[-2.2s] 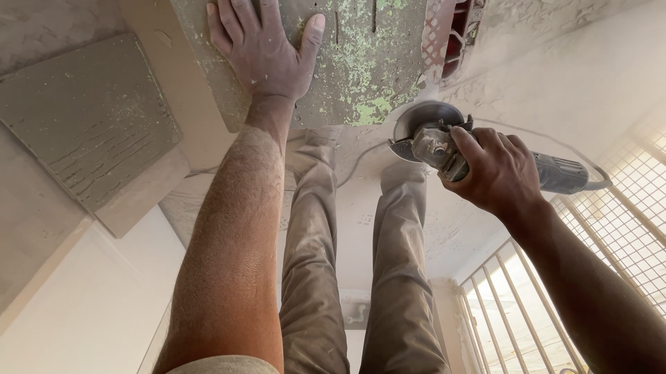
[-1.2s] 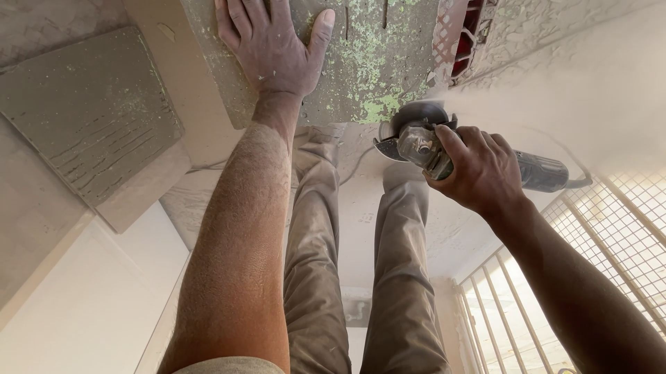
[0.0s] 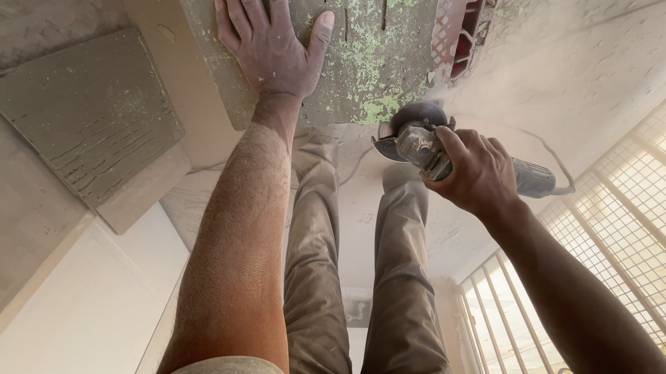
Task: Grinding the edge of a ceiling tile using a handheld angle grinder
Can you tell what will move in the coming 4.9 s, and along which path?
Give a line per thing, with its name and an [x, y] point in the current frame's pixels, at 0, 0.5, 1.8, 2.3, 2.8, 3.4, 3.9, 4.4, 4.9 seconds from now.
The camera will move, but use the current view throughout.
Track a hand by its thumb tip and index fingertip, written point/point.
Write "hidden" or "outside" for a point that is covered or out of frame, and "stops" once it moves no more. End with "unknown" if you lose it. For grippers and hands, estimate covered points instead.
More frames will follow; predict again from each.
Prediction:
left hand: [330, 14]/outside [331, 13]/outside [331, 13]/outside [331, 13]/outside [332, 15]/outside [330, 15]/outside [362, 19]/outside [406, 26]/outside [393, 29]/outside
right hand: [422, 176]/[440, 129] [412, 171]/[422, 133] [408, 174]/[418, 131] [389, 184]/[395, 130] [389, 180]/[396, 130] [440, 180]/[460, 132] [481, 217]/[511, 176] [485, 178]/[502, 132] [469, 163]/[473, 114]

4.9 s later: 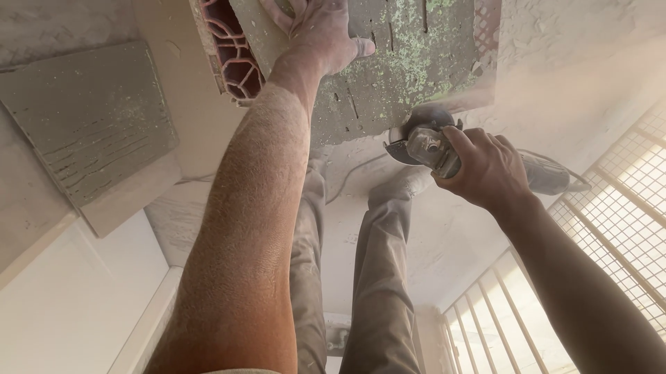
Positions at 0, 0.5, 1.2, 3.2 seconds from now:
left hand: [374, 49]/outside [373, 48]/outside [373, 48]/outside [377, 48]/[352, 10]
right hand: [443, 174]/[446, 129] [430, 172]/[433, 131] [414, 176]/[423, 130] [386, 180]/[386, 141]

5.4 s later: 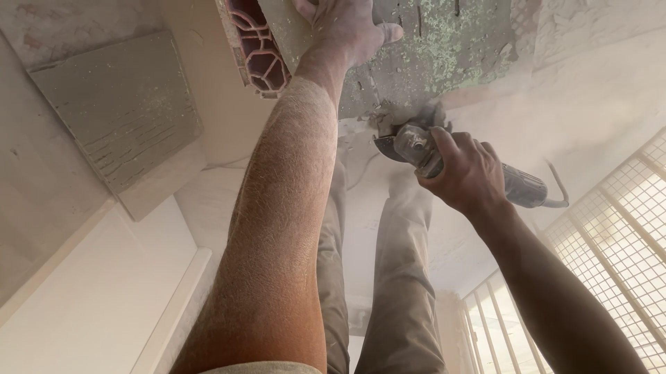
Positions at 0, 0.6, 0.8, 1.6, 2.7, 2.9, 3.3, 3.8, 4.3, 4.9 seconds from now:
right hand: [423, 170]/[435, 131] [495, 208]/[539, 174] [488, 232]/[529, 206] [494, 258]/[535, 240] [471, 201]/[482, 166] [476, 194]/[482, 159] [493, 201]/[501, 171] [538, 168]/[550, 128] [533, 167]/[532, 122] [534, 168]/[528, 120]

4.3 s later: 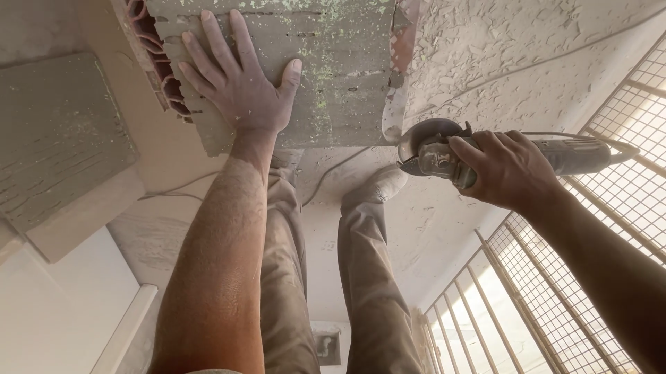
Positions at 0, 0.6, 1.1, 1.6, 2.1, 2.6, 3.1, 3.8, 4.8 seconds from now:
right hand: [458, 184]/[452, 142] [460, 185]/[448, 141] [455, 186]/[444, 142] [445, 193]/[433, 148] [441, 186]/[431, 141] [440, 184]/[433, 138] [417, 198]/[414, 152] [403, 198]/[407, 153] [391, 198]/[399, 153]

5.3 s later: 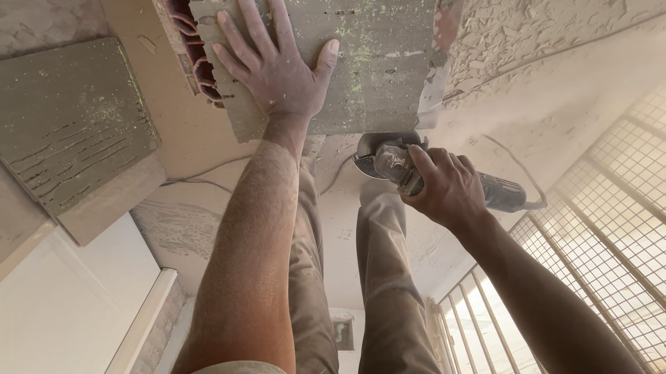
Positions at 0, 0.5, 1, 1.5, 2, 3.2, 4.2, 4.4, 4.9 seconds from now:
left hand: [338, 40]/outside [337, 39]/outside [337, 39]/outside [337, 39]/outside [337, 40]/outside [337, 41]/outside [336, 41]/outside [336, 40]/outside [337, 43]/[271, 11]
right hand: [396, 192]/[411, 146] [398, 186]/[415, 144] [391, 185]/[407, 142] [384, 183]/[397, 141] [372, 184]/[384, 142] [348, 187]/[355, 142] [400, 185]/[422, 143] [432, 185]/[458, 139] [449, 208]/[476, 167]

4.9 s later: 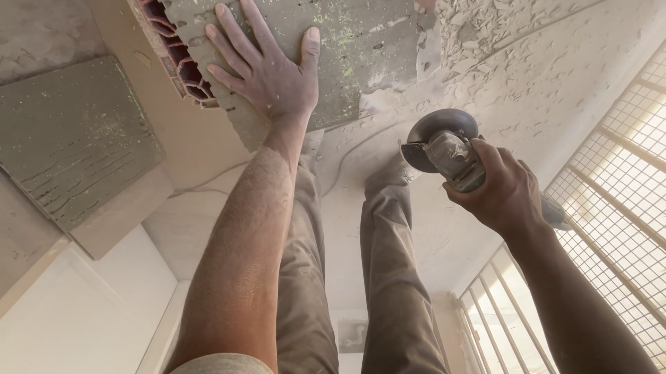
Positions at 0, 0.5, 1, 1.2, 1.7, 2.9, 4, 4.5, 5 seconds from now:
left hand: [314, 28]/[244, 2] [329, 42]/outside [324, 58]/outside [319, 62]/outside [317, 62]/outside [317, 63]/outside stops
right hand: [448, 188]/[472, 142] [429, 171]/[440, 125] [443, 163]/[458, 114] [435, 167]/[447, 126] [412, 160]/[419, 119] [376, 175]/[379, 132] [353, 187]/[349, 137] [346, 191]/[337, 141] [344, 192]/[332, 139]

